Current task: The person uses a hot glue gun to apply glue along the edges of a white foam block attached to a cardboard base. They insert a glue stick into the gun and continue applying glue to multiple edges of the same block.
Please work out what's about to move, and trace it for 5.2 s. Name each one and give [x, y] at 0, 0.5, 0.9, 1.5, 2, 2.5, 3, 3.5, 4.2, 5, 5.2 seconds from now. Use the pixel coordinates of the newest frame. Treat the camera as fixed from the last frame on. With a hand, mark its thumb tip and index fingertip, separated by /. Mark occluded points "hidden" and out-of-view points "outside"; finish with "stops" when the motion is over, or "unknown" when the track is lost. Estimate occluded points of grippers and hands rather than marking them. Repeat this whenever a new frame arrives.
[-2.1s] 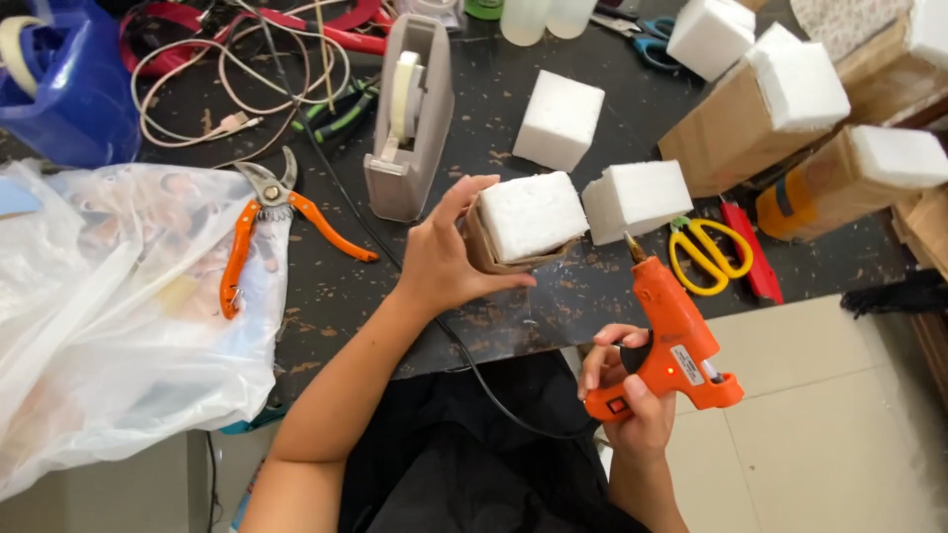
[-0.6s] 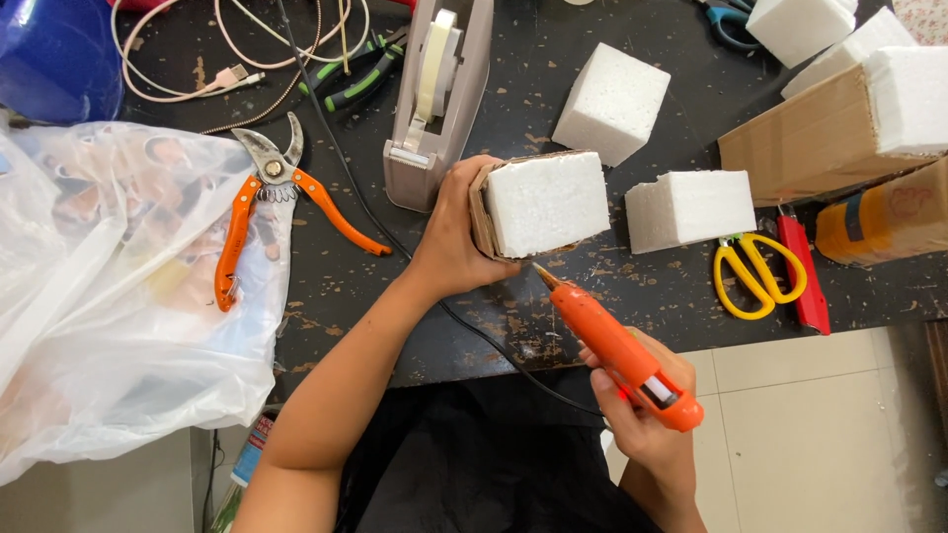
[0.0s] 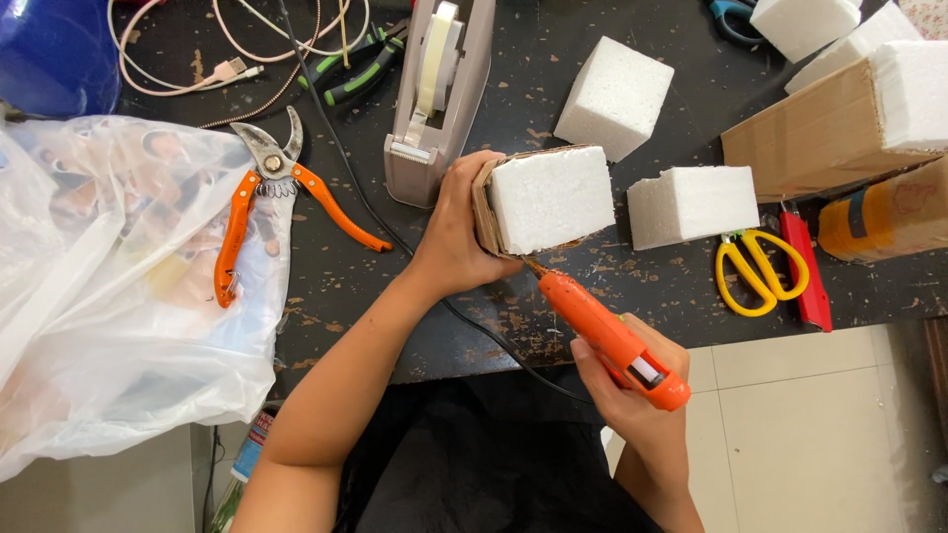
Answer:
orange hot glue gun: [610, 341] [608, 337] [614, 335] [624, 331] [636, 330] [635, 334] [641, 333] [642, 339] [644, 337] [653, 344] [653, 344]
white foam block in cardboard sleeve: [538, 204] [538, 205] [539, 204] [539, 206] [540, 207] [539, 214] [536, 216] [538, 221] [537, 224] stops
left hand: [523, 255]/[501, 159] [524, 256]/[501, 160] [525, 254]/[502, 159] [524, 255]/[502, 161] [524, 255]/[505, 163] [535, 268]/[508, 166] [533, 260]/[507, 171] [530, 264]/[509, 175] [530, 267]/[509, 176] stops
right hand: [576, 340]/[587, 353] [581, 335]/[592, 353] [589, 336]/[597, 354] [600, 337]/[609, 358] [612, 338]/[622, 364] [607, 341]/[619, 366] [611, 339]/[614, 348] [617, 345]/[637, 373] [619, 347]/[627, 368] [626, 354]/[637, 375] [627, 354]/[631, 372]

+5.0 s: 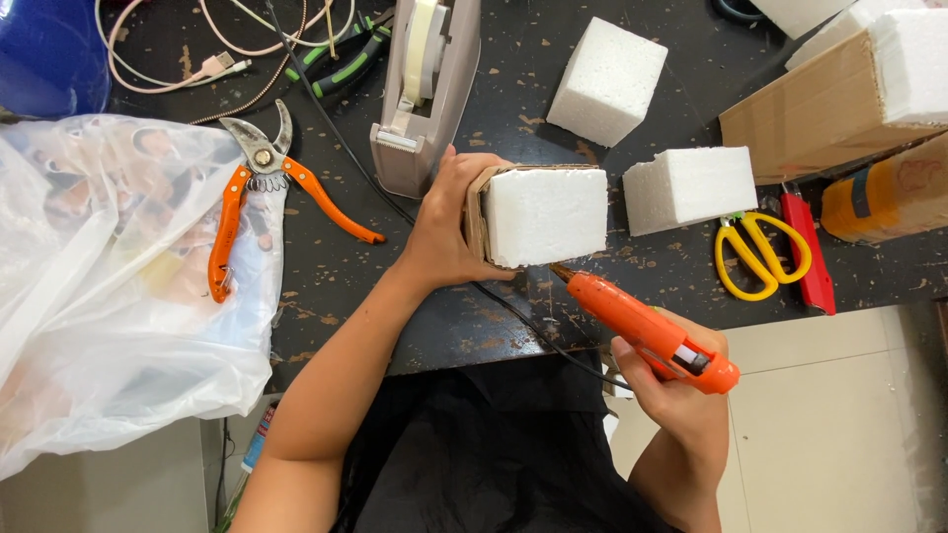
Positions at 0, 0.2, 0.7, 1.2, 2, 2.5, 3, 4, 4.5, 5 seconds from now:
right hand: [622, 340]/[633, 361] [623, 340]/[628, 359] [626, 344]/[635, 363] [626, 338]/[639, 358] [626, 334]/[631, 346] [636, 339]/[637, 347] [639, 343]/[646, 357] [631, 335]/[637, 341] [625, 338]/[632, 325] [631, 330]/[635, 331]

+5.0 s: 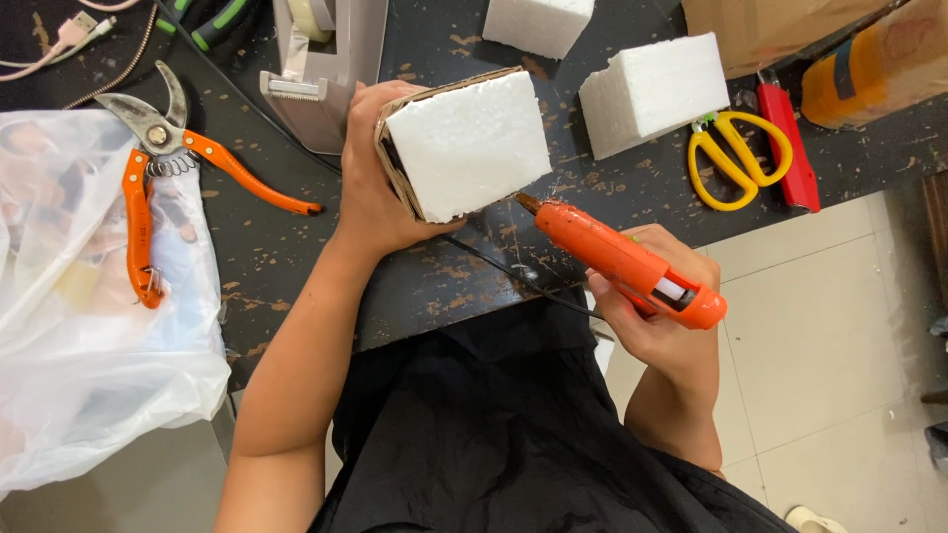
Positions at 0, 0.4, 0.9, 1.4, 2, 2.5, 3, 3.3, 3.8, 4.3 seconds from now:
orange hot glue gun: [628, 264] [633, 267] [634, 269] [635, 264] [634, 267] [655, 268] [663, 266] [662, 270] [692, 274] [759, 286]
white foam block in cardboard sleeve: [458, 148] [458, 147] [460, 150] [462, 151] [463, 160] [463, 163] [465, 158] [467, 153] [482, 136] [485, 148]
left hand: [473, 196]/[410, 100] [478, 206]/[407, 96] [472, 203]/[407, 96] [472, 204]/[407, 100] [473, 199]/[411, 111] [472, 204]/[415, 113] [481, 220]/[412, 110] [478, 213]/[412, 105] [468, 208]/[382, 66] [505, 259]/[381, 97]
right hand: [595, 271]/[600, 271] [606, 273]/[609, 278] [602, 274]/[610, 288] [602, 266]/[610, 281] [615, 280]/[623, 297] [628, 281]/[629, 288] [631, 281]/[637, 293] [629, 275]/[636, 285] [639, 284]/[656, 245] [701, 285]/[690, 294]

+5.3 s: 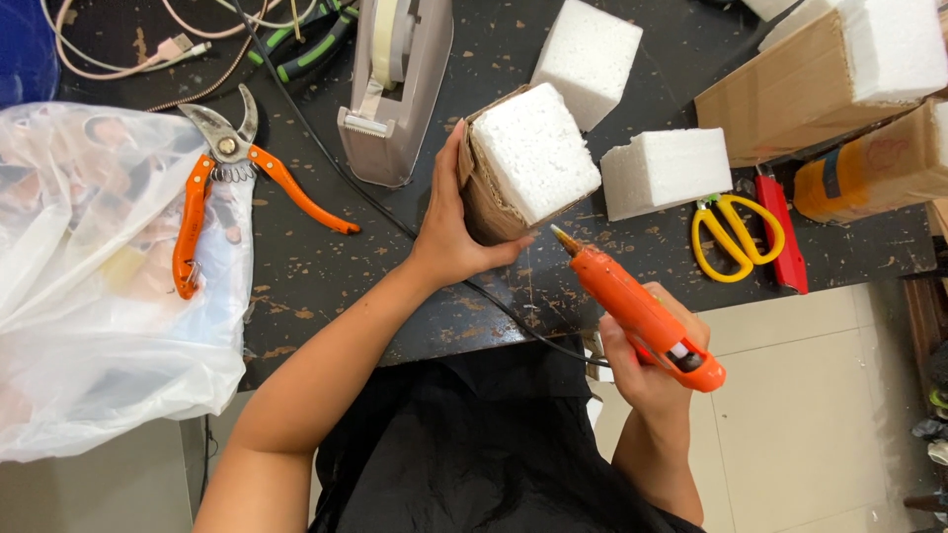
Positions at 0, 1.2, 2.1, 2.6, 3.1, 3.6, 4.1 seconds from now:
orange hot glue gun: [644, 318] [657, 317] [707, 304] [684, 288] [679, 291] [658, 299] [644, 300]
white foam block in cardboard sleeve: [521, 166] [511, 155] [508, 156] [505, 150] [508, 150] [510, 153] [513, 155]
left hand: [531, 242]/[457, 122] [524, 235]/[451, 123] [519, 232]/[441, 117] [518, 226]/[437, 115] [520, 228]/[440, 117] [518, 229]/[442, 118] [520, 237]/[446, 120]
right hand: [608, 317]/[613, 318] [620, 318]/[616, 303] [722, 375]/[652, 294] [702, 346]/[638, 310] [680, 347]/[636, 330] [670, 348]/[618, 320] [652, 350]/[621, 280]

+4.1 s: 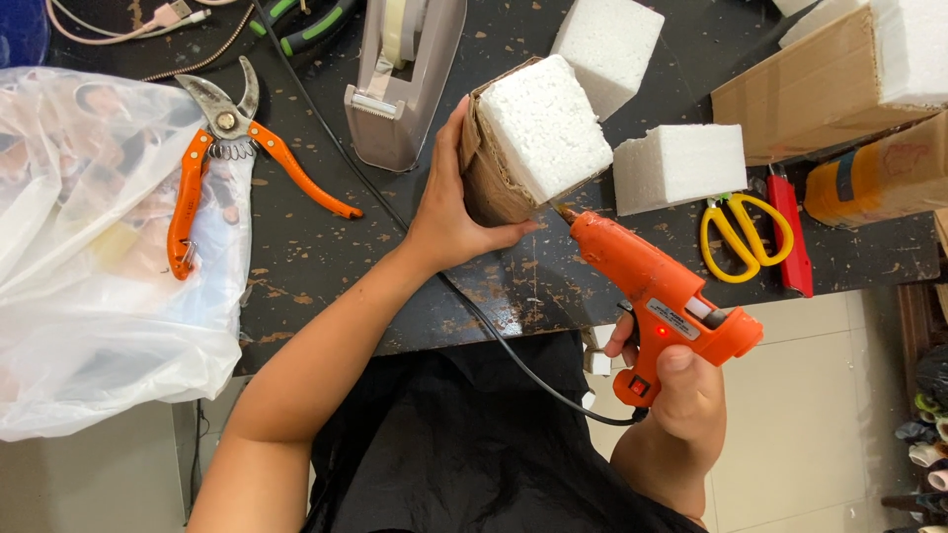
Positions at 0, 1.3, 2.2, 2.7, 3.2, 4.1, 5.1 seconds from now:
orange hot glue gun: [661, 298] [724, 296] hidden hidden [632, 293] [661, 269] [675, 276]
white foam block in cardboard sleeve: [532, 142] [531, 163] stops
long translucent glue stick: hidden hidden hidden hidden hidden [229, 370] [562, 394]
left hand: [533, 227]/[463, 102] [446, 236]/[349, 90] outside outside outside [6, 251]/[35, 101] [528, 429]/[555, 393]
right hand: [669, 349]/[636, 276] [705, 340]/[667, 261] unknown

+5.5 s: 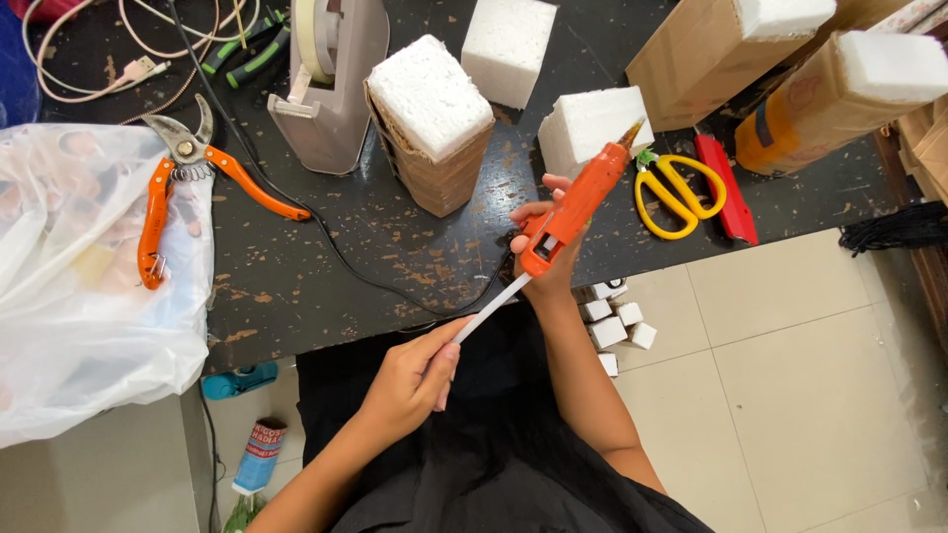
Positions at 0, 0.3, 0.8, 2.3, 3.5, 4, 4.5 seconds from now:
orange hot glue gun: [575, 210] [573, 215] [545, 197] [550, 201] [537, 221] [645, 142] [612, 230]
long translucent glue stick: [474, 323] [475, 323] [476, 324] [489, 336] [473, 362] [729, 350] [802, 388]
left hand: [452, 349]/[476, 318] [458, 351]/[475, 321] [464, 345]/[478, 317] [477, 351]/[506, 336] [482, 358]/[499, 337] [434, 314]/[423, 252] [474, 215]/[354, 109]
right hand: [516, 243]/[558, 190] [517, 244]/[556, 190] [495, 237]/[535, 194] [497, 233]/[559, 188] [499, 244]/[534, 217] [610, 183]/[576, 170] [597, 265]/[565, 238]

